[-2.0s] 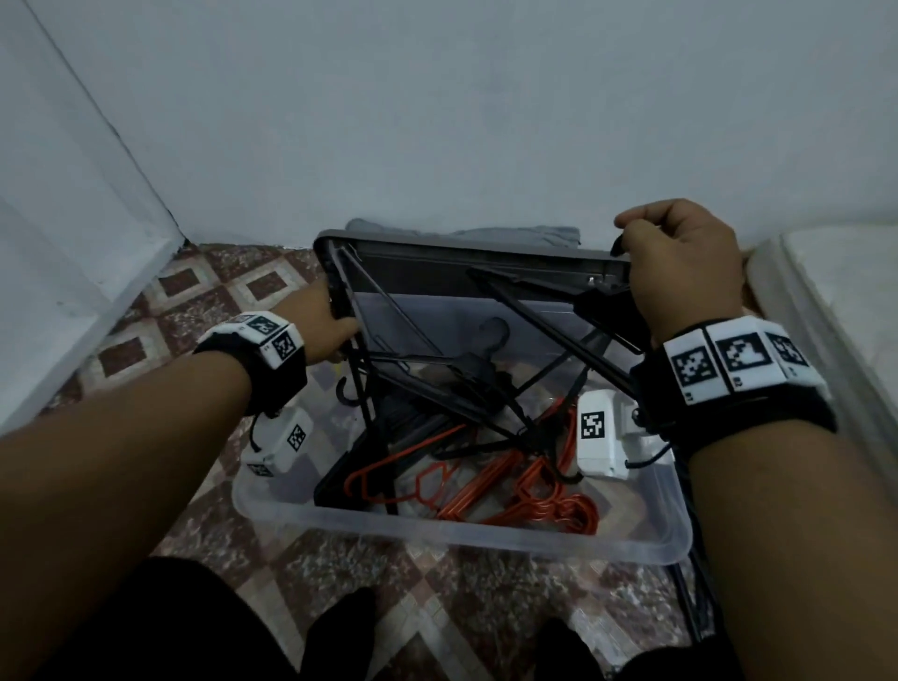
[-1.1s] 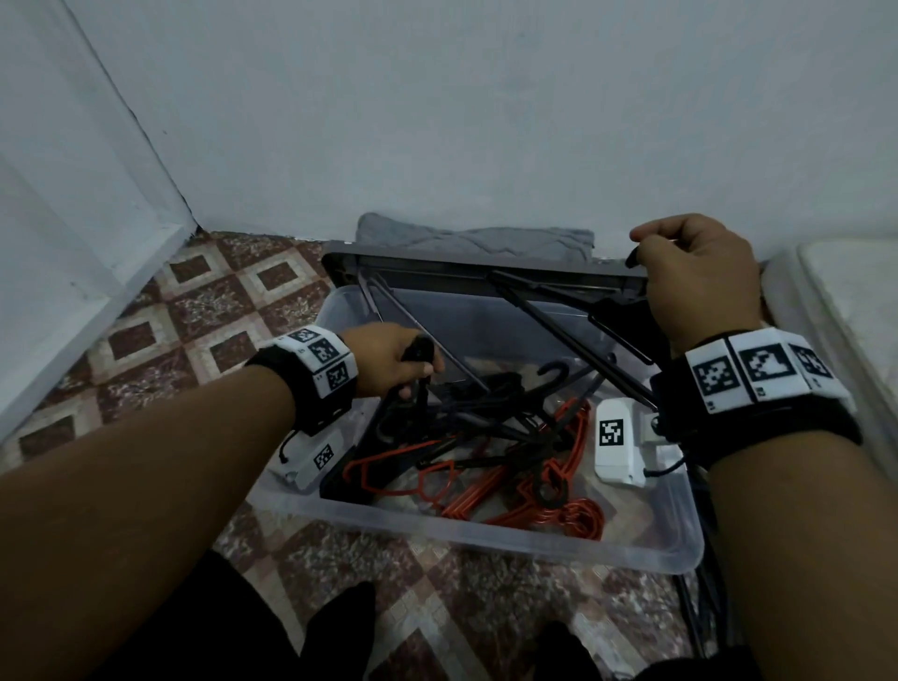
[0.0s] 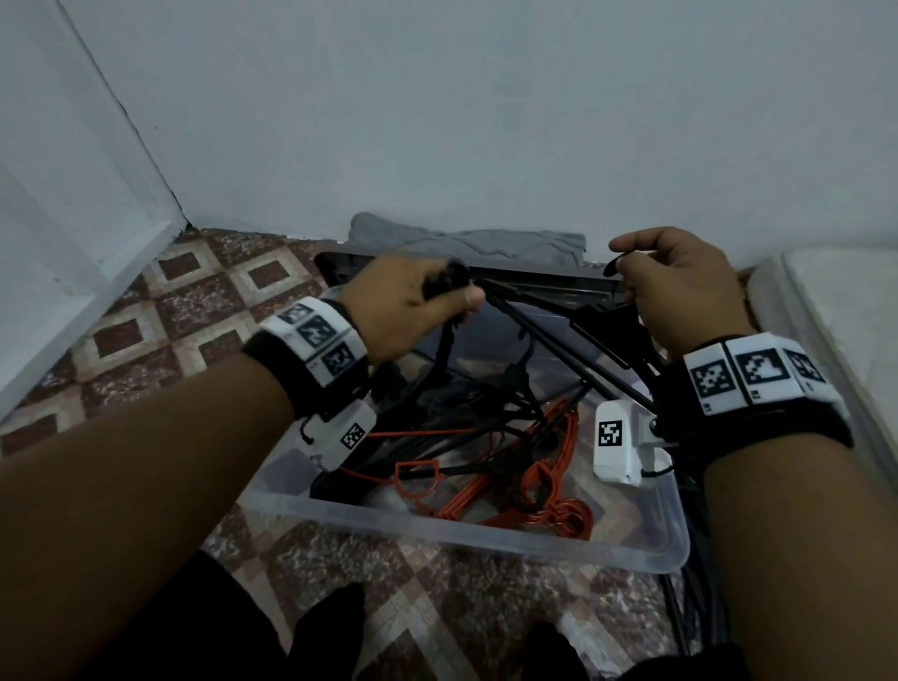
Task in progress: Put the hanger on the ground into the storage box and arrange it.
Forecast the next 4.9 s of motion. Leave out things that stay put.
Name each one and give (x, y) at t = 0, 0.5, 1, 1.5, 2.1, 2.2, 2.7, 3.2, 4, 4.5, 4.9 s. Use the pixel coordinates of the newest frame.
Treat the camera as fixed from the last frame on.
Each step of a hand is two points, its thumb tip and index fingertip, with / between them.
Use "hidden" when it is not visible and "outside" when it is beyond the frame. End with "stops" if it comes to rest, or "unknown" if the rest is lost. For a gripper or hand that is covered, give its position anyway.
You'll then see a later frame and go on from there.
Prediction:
bunch of black hangers: (612, 340) (615, 343) (613, 344) (613, 346) (578, 364) (575, 369) (569, 371) (581, 365) (599, 330) (577, 317) (550, 375)
black plastic hanger: (438, 365) (451, 378) (491, 390) (487, 373) (463, 307) (463, 303) (455, 301) (445, 341) (482, 293) (521, 324) hidden
left hand: (479, 285)/(467, 306) (495, 294)/(504, 304) (563, 337)/(574, 340) (528, 275)/(545, 284) (488, 113)/(516, 159) (488, 107)/(516, 150) (478, 100)/(503, 147) (502, 226)/(499, 248) (309, 73)/(363, 103) (379, 238)/(394, 255) (476, 384)/(480, 295)
right hand: (625, 261)/(606, 250) (622, 262)/(606, 253) (614, 264)/(598, 253) (615, 265)/(594, 252) (538, 352)/(525, 321) (521, 367)/(515, 322) (523, 354)/(524, 323) (531, 322)/(539, 293) (622, 213)/(600, 244) (603, 252)/(597, 232) (510, 294)/(509, 266)

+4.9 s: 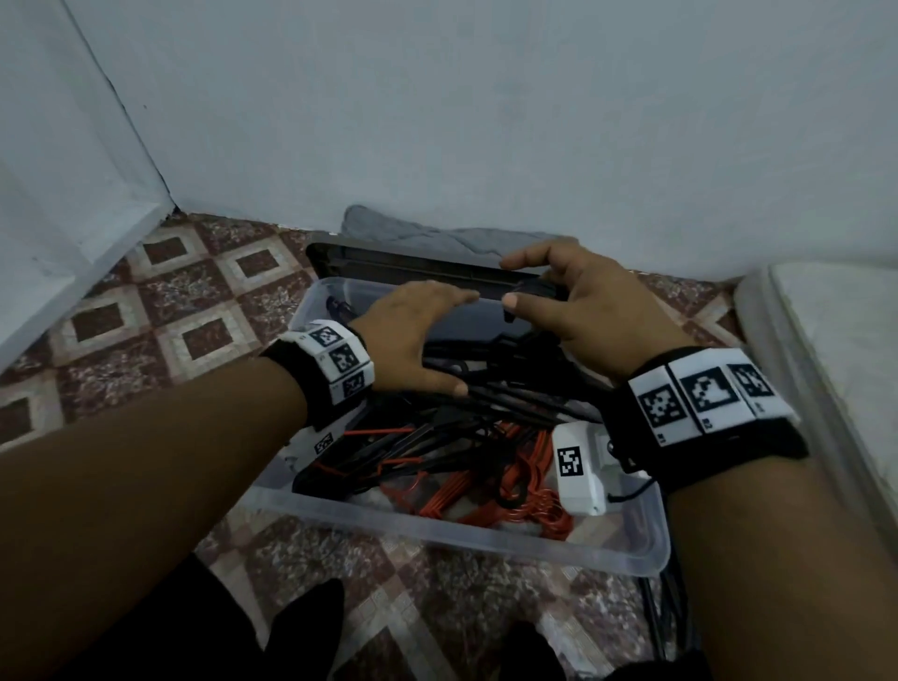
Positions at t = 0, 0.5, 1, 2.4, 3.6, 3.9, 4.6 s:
bunch of black hangers: (540, 376) (537, 386) (570, 351) (625, 339) (599, 326) (570, 353) (516, 379)
black plastic hanger: (459, 409) (459, 409) (459, 409) (486, 375) (481, 374) (502, 372) hidden
left hand: (466, 382)/(473, 293) (466, 368)/(458, 338) (420, 403)/(400, 395) (452, 362)/(443, 368) (418, 332)/(426, 343) (440, 325)/(454, 327) (454, 373)/(450, 352)
right hand: (504, 294)/(504, 265) (514, 302)/(522, 288) (563, 272)/(568, 266) (644, 248)/(643, 246) (634, 239)/(618, 243) (544, 279)/(550, 258) (497, 309)/(497, 281)

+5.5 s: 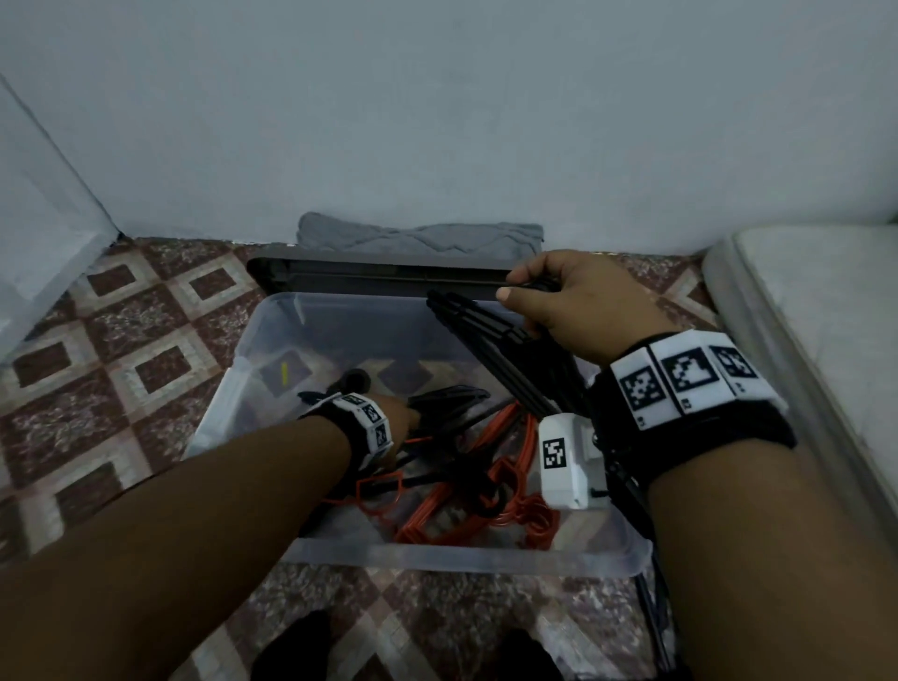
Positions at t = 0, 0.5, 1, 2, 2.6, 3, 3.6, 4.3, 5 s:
bunch of black hangers: (547, 368) (546, 349) (555, 348) (515, 371) (460, 395) (497, 380) (531, 366) (549, 360) (554, 337)
black plastic hanger: (421, 414) (417, 383) (354, 291) (462, 383) hidden hidden hidden hidden hidden
black plastic hanger: (466, 466) (466, 466) (466, 466) (466, 466) (466, 466) (466, 466) (467, 468) (458, 443) (394, 384)
left hand: (391, 457)/(409, 428) (398, 386)/(389, 389) (341, 274)/(337, 309) (440, 451)/(470, 407) (392, 394)/(390, 374) (378, 377)/(358, 322) (440, 484)/(437, 463) (478, 504)/(488, 487) (398, 328)/(389, 332)
right hand: (498, 286)/(510, 285) (527, 250)/(533, 262) (560, 226)/(549, 259) (499, 321)/(493, 266) (434, 347)/(417, 305) (468, 330)/(473, 301) (505, 295)/(518, 276) (520, 289)/(533, 273) (535, 260)/(550, 242)

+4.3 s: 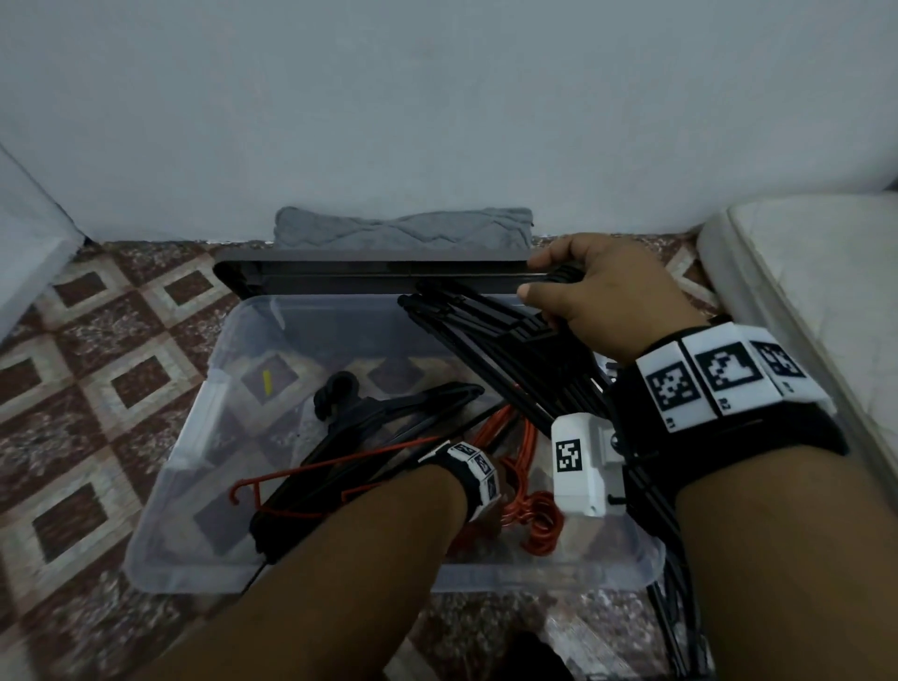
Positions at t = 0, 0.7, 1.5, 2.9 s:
bunch of black hangers: (550, 362) (558, 344) (503, 397) (439, 372)
black plastic hanger: (456, 447) (382, 395) (439, 455) hidden
left hand: (480, 512)/(490, 491) (384, 333)/(374, 338) (378, 348)/(398, 338) (370, 367)/(395, 313)
right hand: (515, 285)/(528, 267) (531, 253)/(546, 233) (466, 283)/(468, 298) (451, 305)/(438, 200)

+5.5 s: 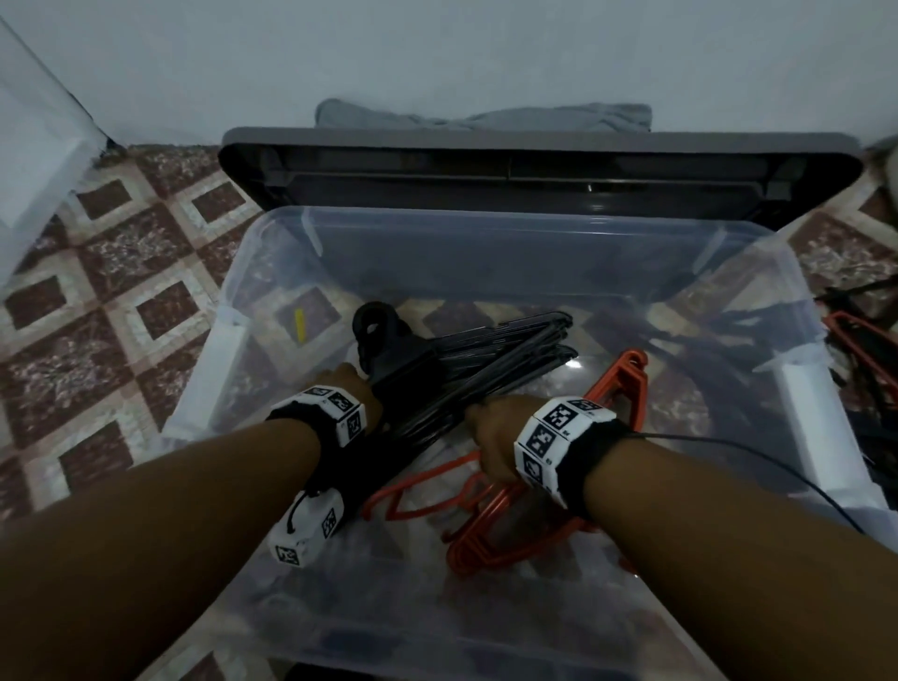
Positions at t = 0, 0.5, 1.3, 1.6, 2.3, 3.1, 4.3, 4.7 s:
red plastic hanger: (470, 484) (509, 404) (592, 230) (662, 296) (597, 368) (549, 384) (582, 402) (689, 328)

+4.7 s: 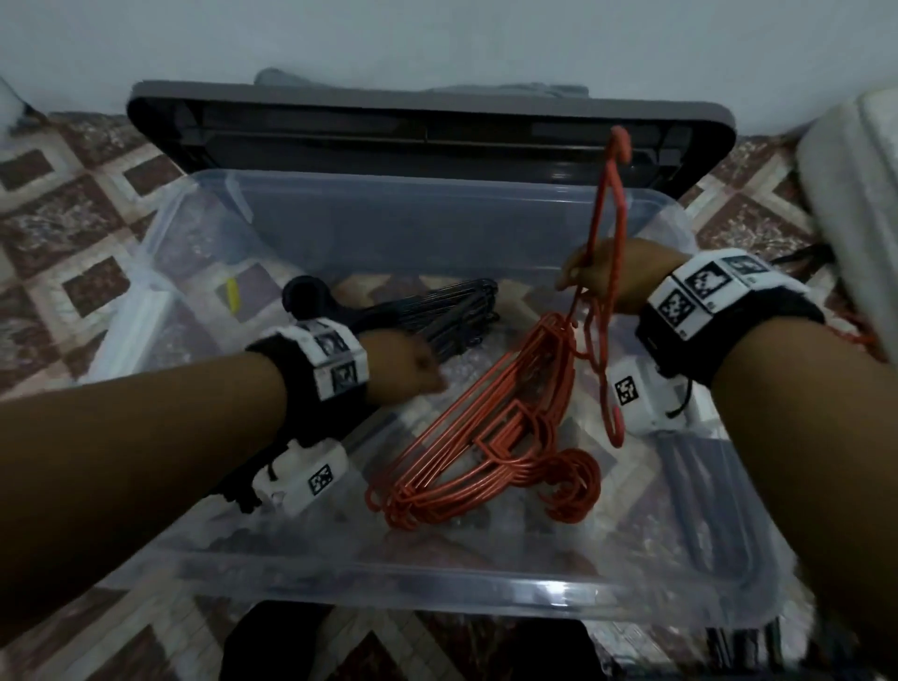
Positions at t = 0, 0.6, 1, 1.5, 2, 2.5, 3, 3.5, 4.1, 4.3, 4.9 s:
red plastic hanger: (600, 288) (607, 302) (583, 347) (479, 478) hidden hidden hidden hidden hidden hidden hidden
stack of red hangers: (502, 438) (508, 432) (506, 431) (505, 438) (510, 439) (511, 447) (507, 447) (506, 446) (541, 434) stops
left hand: (453, 375)/(433, 384) (423, 452)/(432, 432) (418, 457)/(421, 447) (427, 459)/(435, 442) (449, 461)/(442, 441) (444, 476)/(446, 436) (449, 445)/(436, 403) (445, 400)/(423, 361) (482, 351)/(477, 335) (649, 347)/(632, 324) outside/(878, 586)
right hand: (564, 282)/(558, 287) (570, 296)/(555, 307) (548, 290)/(555, 312) (477, 396)/(484, 378) (487, 405)/(498, 372) (502, 430)/(506, 386) (492, 440)/(480, 397) (490, 437)/(479, 414) (637, 244)/(599, 203) outside outside

